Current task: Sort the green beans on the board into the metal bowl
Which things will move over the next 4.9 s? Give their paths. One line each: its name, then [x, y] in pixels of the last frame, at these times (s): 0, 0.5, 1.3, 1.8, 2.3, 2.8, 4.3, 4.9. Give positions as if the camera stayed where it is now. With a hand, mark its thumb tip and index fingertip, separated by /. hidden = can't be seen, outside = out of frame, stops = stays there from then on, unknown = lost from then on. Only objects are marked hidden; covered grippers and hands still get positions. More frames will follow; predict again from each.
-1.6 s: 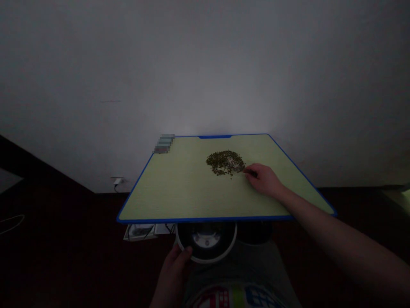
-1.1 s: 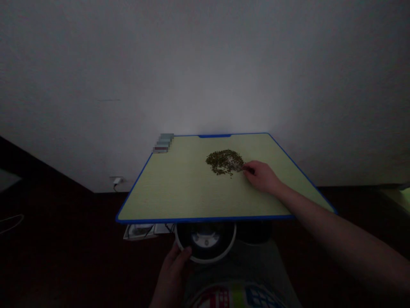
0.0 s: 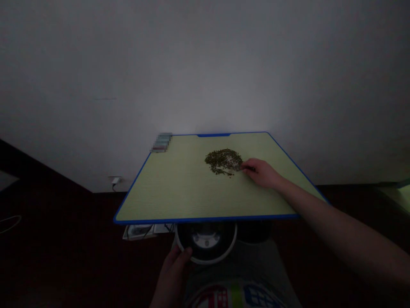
clear plastic protractor: [236, 167] [237, 168] [235, 171] [232, 182] [224, 191] [217, 201] [239, 171] [234, 173]
small bunch of green beans: hidden [231, 177] [232, 178] [231, 188] [225, 198] [219, 209] hidden hidden
right hand: [246, 170]/[240, 171] [246, 170]/[241, 172] [244, 173]/[238, 174] [240, 184]/[237, 187] [232, 193]/[230, 197] [225, 203]/[224, 208] [247, 175]/[243, 176] [241, 179]/[239, 181]

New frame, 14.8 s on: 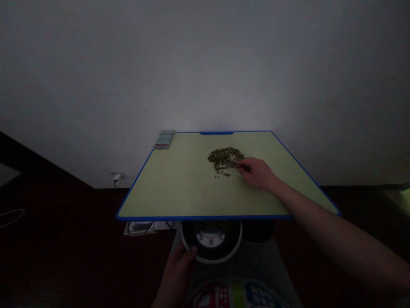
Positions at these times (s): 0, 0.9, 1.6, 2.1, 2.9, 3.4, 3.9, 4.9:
clear plastic protractor: [233, 165] [232, 167] [228, 171] [229, 173] [226, 171] [223, 171] [221, 177] [215, 193]
small bunch of green beans: [224, 175] [224, 175] [224, 176] [224, 178] [223, 178] [223, 178] [221, 182] [215, 201]
right hand: [241, 170]/[237, 171] [242, 172]/[238, 173] [237, 173]/[233, 174] [238, 174]/[234, 176] [233, 173]/[230, 175] [229, 174]/[226, 175] [228, 179]/[227, 181] [223, 195]/[221, 198]

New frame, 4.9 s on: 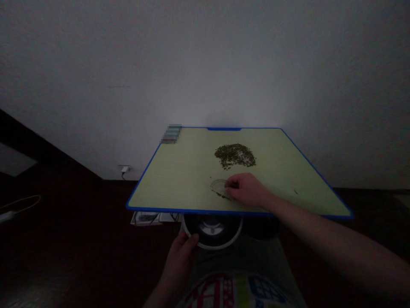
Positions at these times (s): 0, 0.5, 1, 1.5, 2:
clear plastic protractor: [220, 187] [216, 198] [215, 212] [217, 169] [209, 188]
small bunch of green beans: [220, 195] [216, 206] hidden hidden hidden
right hand: [229, 190]/[227, 193] [225, 201]/[223, 205] [227, 214]/[224, 219] [225, 171]/[222, 172] [219, 187]/[215, 189]

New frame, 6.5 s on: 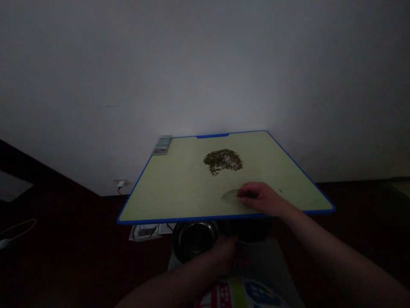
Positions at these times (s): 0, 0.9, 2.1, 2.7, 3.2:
clear plastic protractor: [233, 197] [244, 172] [245, 168] stops
metal bowl: [245, 229] [222, 239] stops
left hand: [239, 231]/[242, 234] [205, 243]/[208, 239] [204, 250]/[205, 243] stops
right hand: [240, 200]/[238, 199] [252, 174]/[248, 175] [250, 172]/[246, 173] stops

